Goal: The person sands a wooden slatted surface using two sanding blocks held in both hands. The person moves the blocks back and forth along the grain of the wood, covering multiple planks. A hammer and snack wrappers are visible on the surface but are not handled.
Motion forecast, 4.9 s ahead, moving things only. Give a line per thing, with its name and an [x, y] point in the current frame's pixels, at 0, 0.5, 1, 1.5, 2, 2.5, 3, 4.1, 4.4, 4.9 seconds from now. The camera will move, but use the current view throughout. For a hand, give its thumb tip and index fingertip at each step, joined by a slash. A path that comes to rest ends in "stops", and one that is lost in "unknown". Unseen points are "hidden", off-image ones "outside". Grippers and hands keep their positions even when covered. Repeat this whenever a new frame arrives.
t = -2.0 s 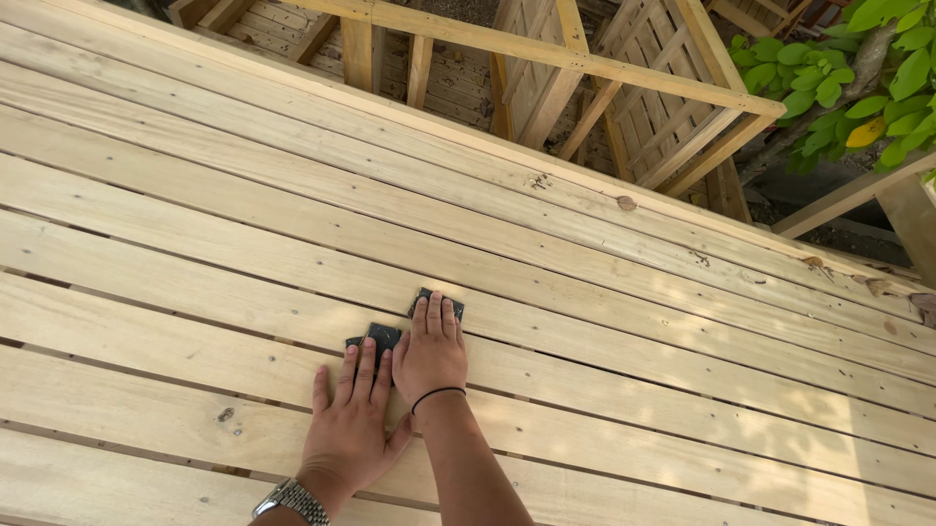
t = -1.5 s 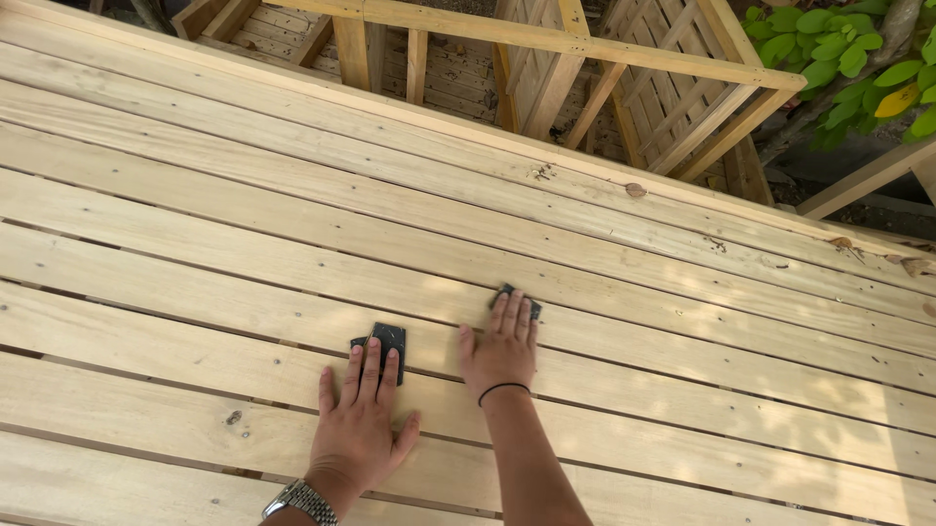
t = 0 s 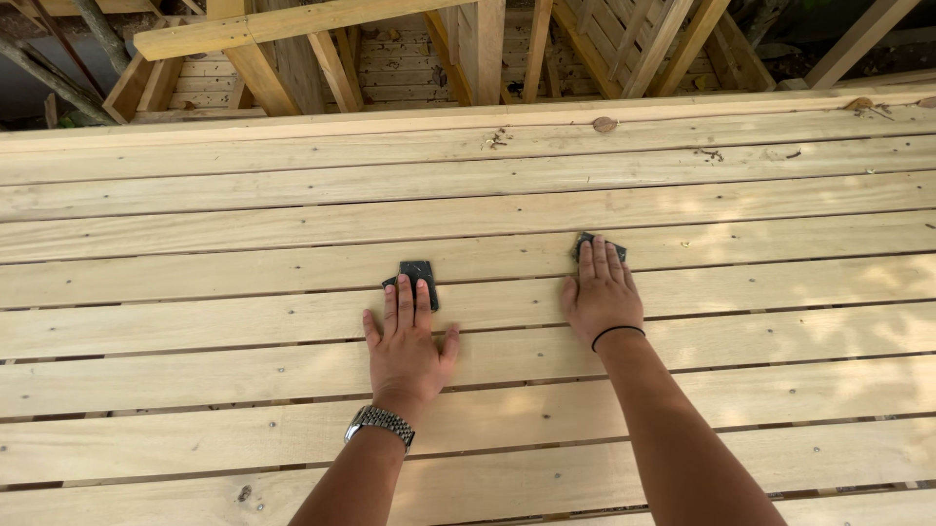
dark sanding block with torn yellow patch: [414, 285] [395, 289] [398, 289] [403, 287] [424, 286] [430, 286] [431, 285] [411, 285] [397, 287] [378, 292]
small dark sanding block: [600, 250] [462, 254] [499, 249] [589, 233] [591, 223] [586, 218] [621, 226] [491, 255] [628, 233] [525, 231]
left hand: [456, 325]/[418, 282] [444, 327]/[395, 290] [451, 325]/[399, 289] [453, 322]/[404, 287] [462, 324]/[424, 282] [466, 326]/[434, 281] [467, 326]/[435, 282] [454, 323]/[413, 282] [446, 319]/[399, 286] [413, 330]/[379, 293]
right hand: [567, 279]/[588, 244] [451, 283]/[464, 249] [483, 268]/[491, 244] [589, 254]/[590, 220] [607, 234]/[593, 216] [597, 220]/[589, 213] [627, 237]/[615, 231] [506, 282]/[504, 254] [595, 250]/[610, 226] [517, 256]/[519, 229]

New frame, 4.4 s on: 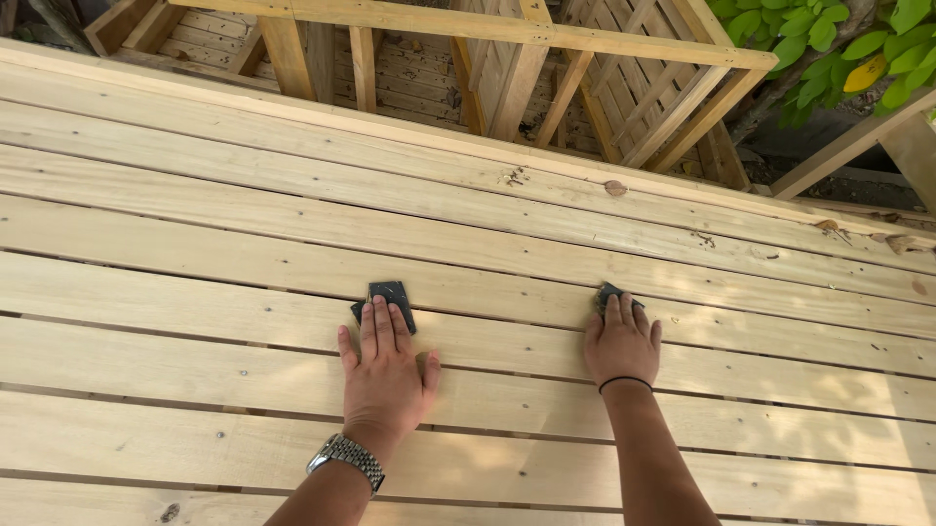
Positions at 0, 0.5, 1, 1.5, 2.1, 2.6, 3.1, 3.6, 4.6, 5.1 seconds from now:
dark sanding block with torn yellow patch: [386, 307] [367, 308] [330, 314] [334, 311] [335, 312] [336, 311] [337, 312] [336, 310] [298, 309] [307, 308]
small dark sanding block: [617, 301] [519, 277] [387, 279] [493, 269] [480, 261] [489, 266] [490, 268] [503, 273] [355, 276] [368, 290]
left hand: [431, 351]/[388, 306] [395, 356]/[366, 309] [372, 363]/[339, 312] [379, 358]/[340, 310] [382, 356]/[343, 309] [381, 358]/[343, 310] [382, 358]/[343, 309] [382, 358]/[344, 308] [363, 352]/[310, 312] [364, 346]/[313, 309]
right hand: [584, 311]/[601, 290] [507, 300]/[513, 273] [386, 309]/[398, 277] [501, 282]/[495, 263] [493, 276]/[489, 261] [499, 281]/[485, 271] [500, 289]/[487, 268] [498, 304]/[494, 274] [360, 310]/[356, 286] [376, 316]/[373, 283]

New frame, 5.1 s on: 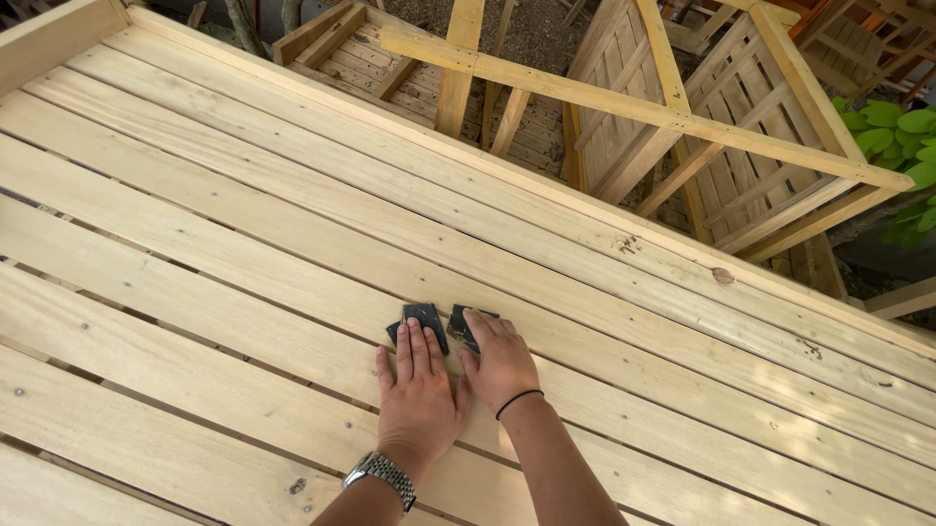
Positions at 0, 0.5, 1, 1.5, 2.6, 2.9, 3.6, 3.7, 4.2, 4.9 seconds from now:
dark sanding block with torn yellow patch: [420, 329] [421, 328] [423, 327] [425, 327] [428, 328] [427, 329] [441, 332] [439, 327] [527, 322] [531, 355]
small dark sanding block: [469, 324] [483, 312] [477, 314] [454, 301] [527, 330] [477, 327] [496, 329] [560, 341] [562, 336] [620, 392]
right hand: [472, 350]/[475, 318] [488, 321]/[490, 309] [481, 323]/[492, 311] [465, 318]/[481, 312] [526, 337]/[544, 334] [488, 339]/[481, 313] [491, 359]/[511, 331] [545, 366]/[567, 341] [552, 359]/[571, 335] [605, 415]/[625, 391]

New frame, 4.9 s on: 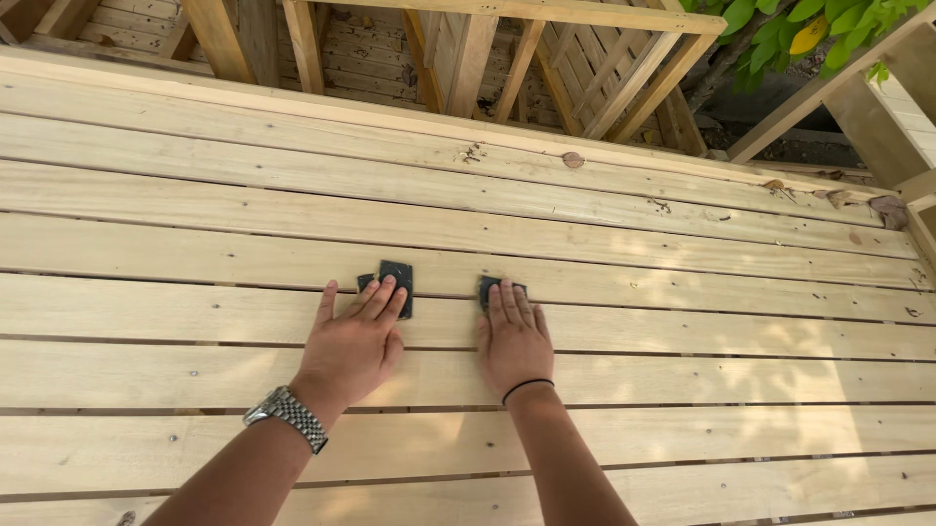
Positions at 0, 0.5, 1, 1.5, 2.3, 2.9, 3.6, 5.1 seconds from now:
dark sanding block with torn yellow patch: [389, 288] [460, 333] [396, 327] [382, 332] [380, 331] [385, 334] [387, 356] [387, 356]
small dark sanding block: [502, 294] [501, 329] [475, 361] [589, 368] [457, 464] [454, 440] [455, 494] [695, 463]
left hand: [392, 328]/[394, 290] [451, 377]/[455, 337] [412, 396]/[401, 328] [409, 392]/[386, 333] [389, 375]/[384, 329] [406, 385]/[391, 329] [414, 471]/[418, 409] [425, 484]/[415, 408]
right hand: [491, 321]/[507, 292] [495, 355]/[509, 323] [457, 391]/[487, 351] [545, 390]/[581, 363] [432, 502]/[472, 444] [414, 486]/[476, 429] outside/[473, 487] [643, 456]/[683, 438]

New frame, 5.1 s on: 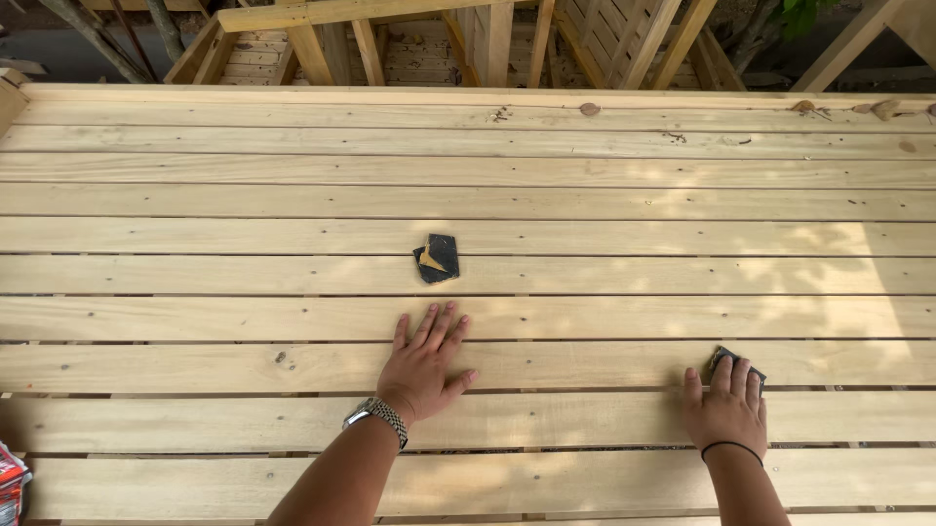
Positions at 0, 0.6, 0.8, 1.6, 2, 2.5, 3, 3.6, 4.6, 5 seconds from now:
small dark sanding block: [736, 371] [764, 441] [519, 439] [659, 457] [730, 466] [852, 479] [795, 428] [747, 417] [564, 517] outside
left hand: [475, 373]/[464, 319] [463, 394]/[452, 327] [457, 393]/[448, 323] [467, 360]/[457, 305] [500, 390]/[473, 320] [499, 412]/[471, 344] [498, 390]/[486, 344] [493, 386]/[483, 341] [502, 401]/[493, 345] [507, 405]/[510, 357]
right hand: [681, 366]/[725, 352] [665, 430]/[722, 414] [536, 438]/[565, 405] [568, 467]/[612, 428] [634, 477]/[691, 446] [735, 474]/[803, 456] [699, 430]/[754, 406] [671, 432]/[722, 402] outside/[571, 501] [731, 525]/[797, 512]

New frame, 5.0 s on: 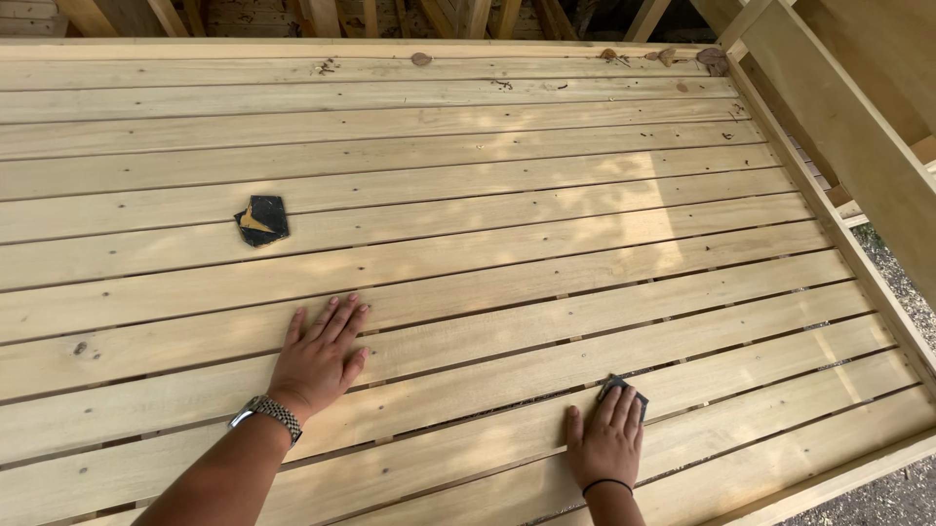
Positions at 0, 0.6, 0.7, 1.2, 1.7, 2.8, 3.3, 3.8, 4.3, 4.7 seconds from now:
small dark sanding block: [623, 397] [462, 438] [469, 440] [482, 465] [497, 428] [609, 426] [588, 404] [614, 391] [630, 397] [519, 427]
left hand: [365, 352]/[363, 307] [430, 451]/[432, 394] [461, 489]/[461, 418] outside/[495, 459] [518, 523]/[513, 441] [433, 439]/[433, 375] [442, 442]/[438, 375] [428, 418]/[431, 370] [429, 419]/[431, 370] [422, 411]/[426, 367]
right hand: [563, 408]/[608, 385] [497, 418]/[507, 396] [534, 417]/[552, 393] [582, 431]/[609, 402] [579, 430]/[605, 401] [593, 439]/[622, 403] [565, 422]/[578, 396] [577, 424]/[602, 390] [576, 421]/[600, 388] [496, 476]/[508, 431]

